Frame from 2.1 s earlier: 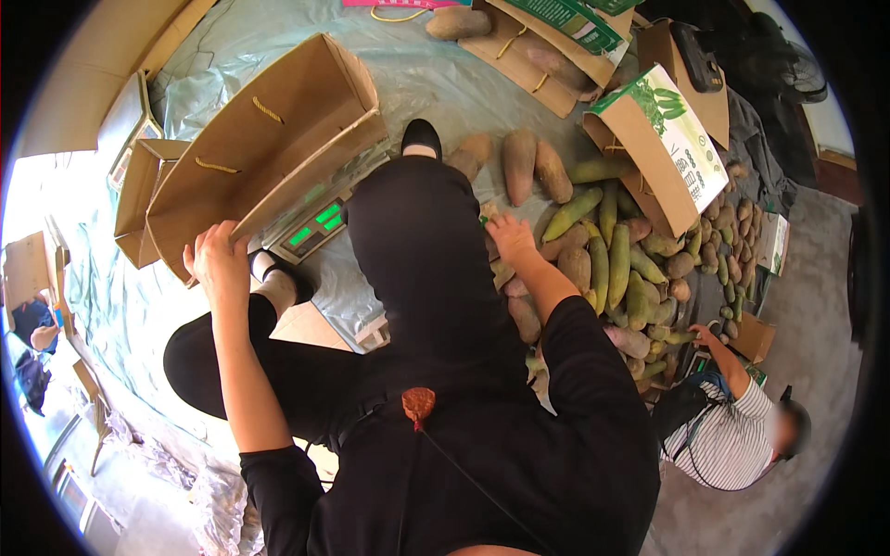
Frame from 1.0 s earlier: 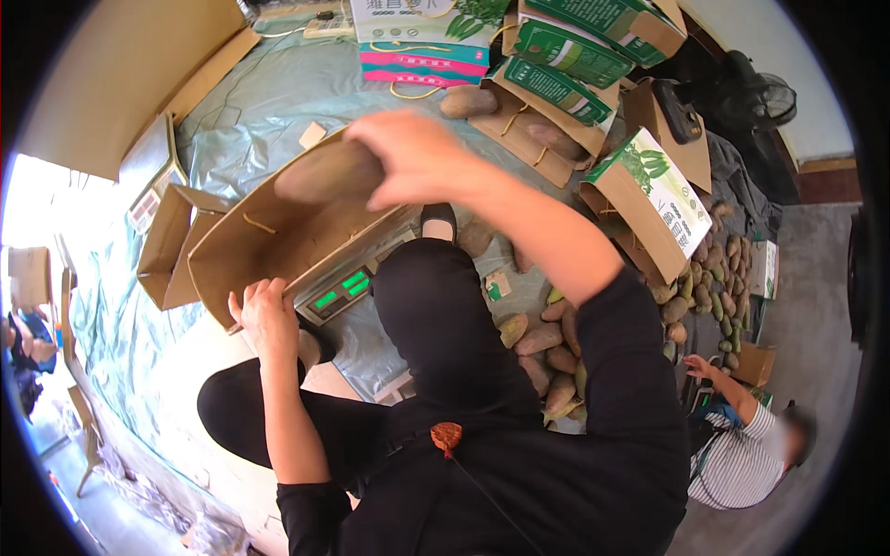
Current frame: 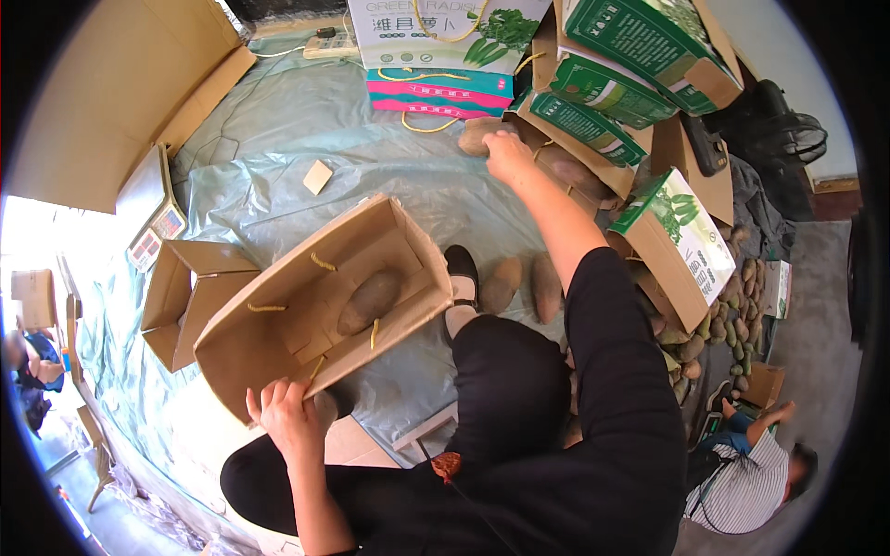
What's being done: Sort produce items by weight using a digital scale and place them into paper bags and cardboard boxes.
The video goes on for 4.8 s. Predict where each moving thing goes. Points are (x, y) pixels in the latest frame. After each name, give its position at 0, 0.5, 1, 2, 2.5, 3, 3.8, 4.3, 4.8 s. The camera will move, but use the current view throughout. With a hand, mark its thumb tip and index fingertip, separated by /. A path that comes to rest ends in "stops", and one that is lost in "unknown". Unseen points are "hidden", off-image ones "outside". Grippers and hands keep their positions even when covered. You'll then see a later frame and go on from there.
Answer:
cardboard produce box with yellow handles: (323, 309) (323, 329) (328, 322) (325, 325) (324, 326) (323, 317) (316, 306) (315, 298) (315, 307)
brown oblong radish: (483, 138) (477, 139) (492, 172) (510, 226) stops
brown radish with pink tip: (573, 172) (573, 172) (573, 172) (571, 174) (578, 187) (552, 188) stops
curved green radish: hidden hidden hidden hidden hidden hidden (599, 421) (603, 406) (665, 294)
left hand: (305, 394)/(305, 386) (300, 414)/(304, 404) (297, 417)/(300, 401) (291, 414)/(292, 400) (290, 415)/(291, 401) (290, 403)/(288, 394) (293, 405)/(279, 366) (287, 384)/(282, 372) (296, 385)/(293, 378)
right hand: (488, 150)/(486, 146) (482, 140)/(471, 125) (495, 184)/(500, 163) (574, 180)/(570, 160) (554, 191)/(553, 187) (552, 224)/(544, 208) (601, 397)/(624, 378) (593, 405)/(612, 392) (691, 303)/(709, 271)

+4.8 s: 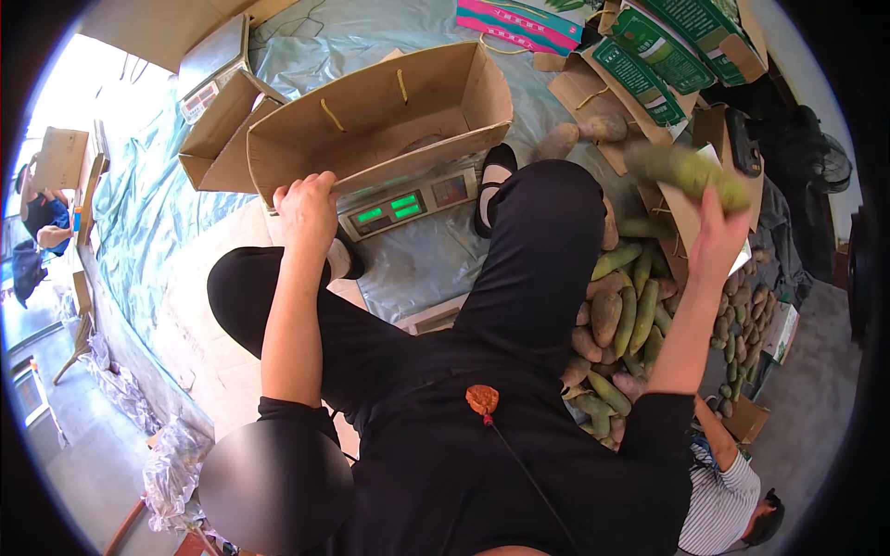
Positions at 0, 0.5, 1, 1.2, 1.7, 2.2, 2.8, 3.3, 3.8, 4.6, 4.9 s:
curved green radish: (688, 174) (350, 124) (399, 138) stops
slender green radish: (626, 320) (626, 320) (626, 320) (626, 320) (626, 320) (626, 305) (619, 117) (373, 150) hidden hidden hidden
plump brown radish: (605, 316) (605, 316) (605, 316) (605, 316) (605, 316) (605, 316) (605, 316) (605, 316) (605, 316) (603, 304) (603, 291)
left hand: (330, 194)/(331, 185) (326, 196)/(325, 187) (322, 194)/(320, 180) (320, 191)/(316, 176) (317, 193)/(312, 178) (321, 193)/(318, 181) (332, 200)/(332, 192) (326, 195)/(328, 185) (326, 194)/(322, 179) (330, 192)/(326, 175) (332, 192)/(329, 175)
right hand: (710, 183)/(726, 168) (341, 104)/(363, 86) (483, 83)/(478, 61) (653, 172)/(658, 162) (623, 338)/(624, 349) (610, 327)/(626, 335) (646, 166)/(641, 169) (387, 126)/(404, 117) (650, 192)/(649, 189) (596, 307)/(611, 288) (595, 294)/(604, 287)

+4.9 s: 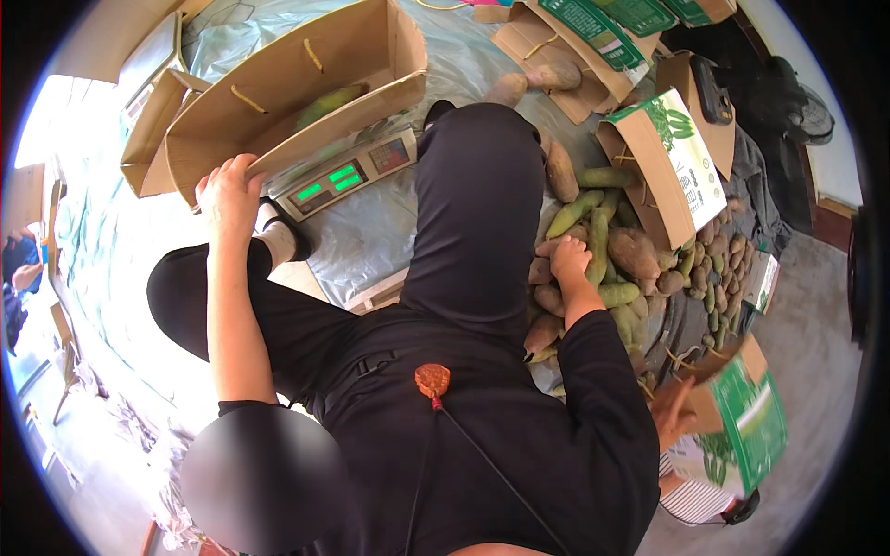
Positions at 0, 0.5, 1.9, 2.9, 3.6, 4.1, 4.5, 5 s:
plump brown radish: (567, 246) (566, 242) (266, 128) (254, 130) stops
large green radish: hidden hidden hidden hidden (616, 256) (595, 69) (339, 58) (336, 99)
right hand: (560, 251)/(568, 242) (562, 257)/(583, 230) (277, 113)/(259, 92) (597, 288)/(601, 269) (605, 265)/(622, 246) (671, 98)/(668, 69) (416, 0)/outside (579, 189)/(582, 182)

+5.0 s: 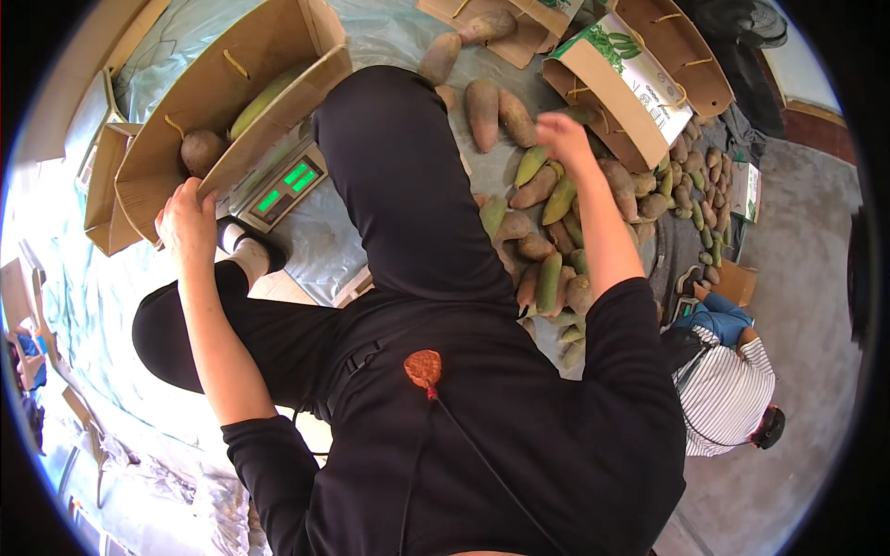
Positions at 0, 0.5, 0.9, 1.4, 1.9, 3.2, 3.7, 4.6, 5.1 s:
cardboard produce box with yellow handles: (234, 114) (222, 124) (223, 114) (223, 119) (221, 123) (233, 131) (230, 132) (221, 125) (219, 124)
pointed green radish: (492, 215) (502, 189) (511, 165) (524, 131) outside (621, 226) stops
green radish with root tail: (548, 282) (548, 282) (548, 282) (548, 282) (548, 282) (548, 274) (554, 252) (243, 52) (239, 99)
right hand: (536, 128)/(537, 120) (486, 204)/(501, 184) (485, 207)/(493, 196) (537, 127)/(548, 99) outside (538, 278)/(560, 253) (553, 251)/(568, 234) (279, 50)/(233, 24) (349, 18)/outside

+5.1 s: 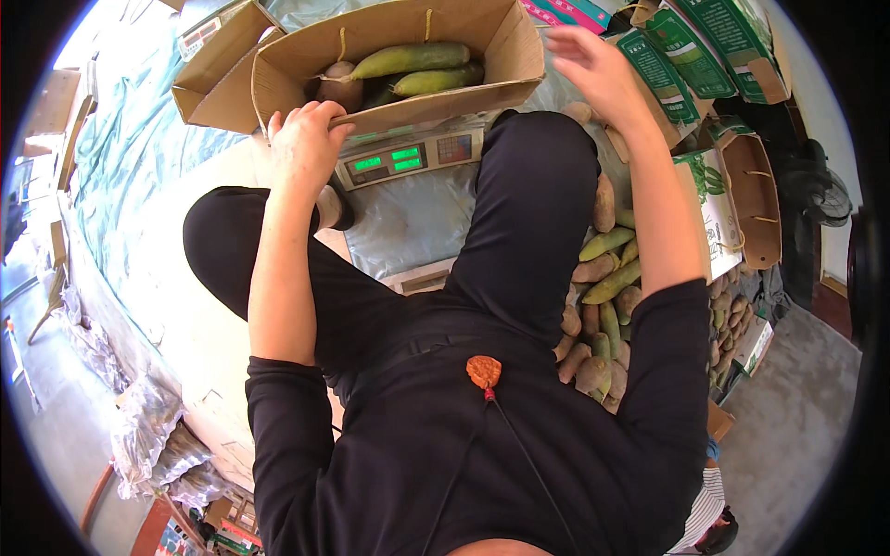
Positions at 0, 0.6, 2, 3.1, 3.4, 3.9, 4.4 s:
cardboard produce box with yellow handles: (398, 69) (400, 77) (406, 69) (381, 61) (290, 85) (200, 257) (281, 353)
left hand: (346, 126)/(339, 116) (349, 123)/(339, 113) (300, 98)/(293, 88) (272, 102)/(261, 117) (219, 149)/(218, 158) (178, 322)/(179, 327) (238, 406)/(235, 409)
right hand: (559, 62)/(550, 32) (548, 260)/(545, 254) (550, 257)/(550, 248) (534, 40)/(545, 46) outside/(465, 3) (250, 178)/(260, 171) (258, 299)/(269, 288)

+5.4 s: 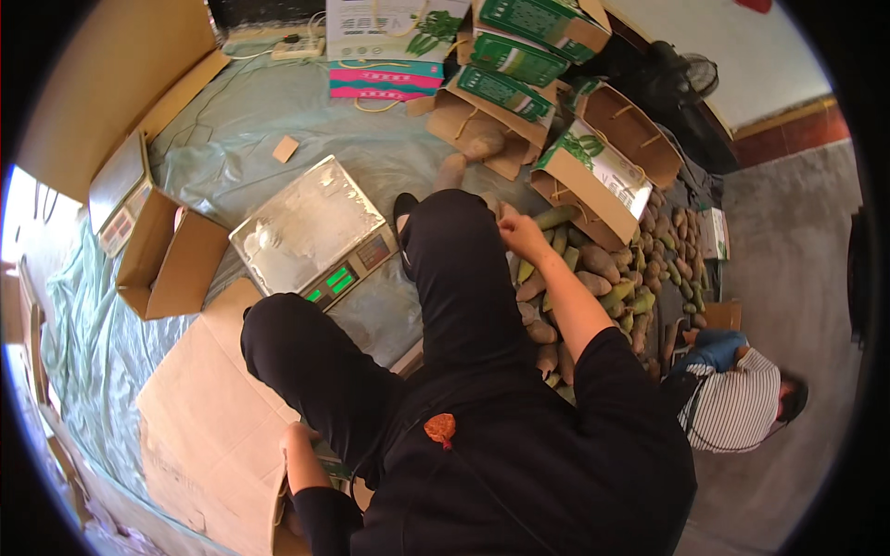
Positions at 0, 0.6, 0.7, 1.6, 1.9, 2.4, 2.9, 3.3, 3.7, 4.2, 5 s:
green and white printed cardboard box: (629, 135) (629, 135) (629, 135) (629, 135) (621, 129) (619, 136) (616, 156) (640, 94) (361, 77) (279, 215) (302, 210)
left hand: (301, 402)/(281, 397) (295, 406)/(282, 400) (295, 402)/(283, 395) (251, 258)/(248, 226) (242, 280)/(239, 252) (241, 291)/(237, 261) (230, 306)/(224, 275) (230, 314)/(222, 285) (223, 319)/(214, 290) (221, 314)/(210, 284) (233, 310)/(228, 270)
right hand: (499, 229)/(499, 230) (514, 240)/(514, 241) (527, 222)/(528, 223) (597, 99)/(608, 101) (615, 89)/(624, 98) (630, 143)/(637, 139) (680, 189)/(690, 179) (718, 165)/(725, 147) (467, 77)/(441, 74) (359, 204)/(346, 215) (523, 271)/(518, 264)

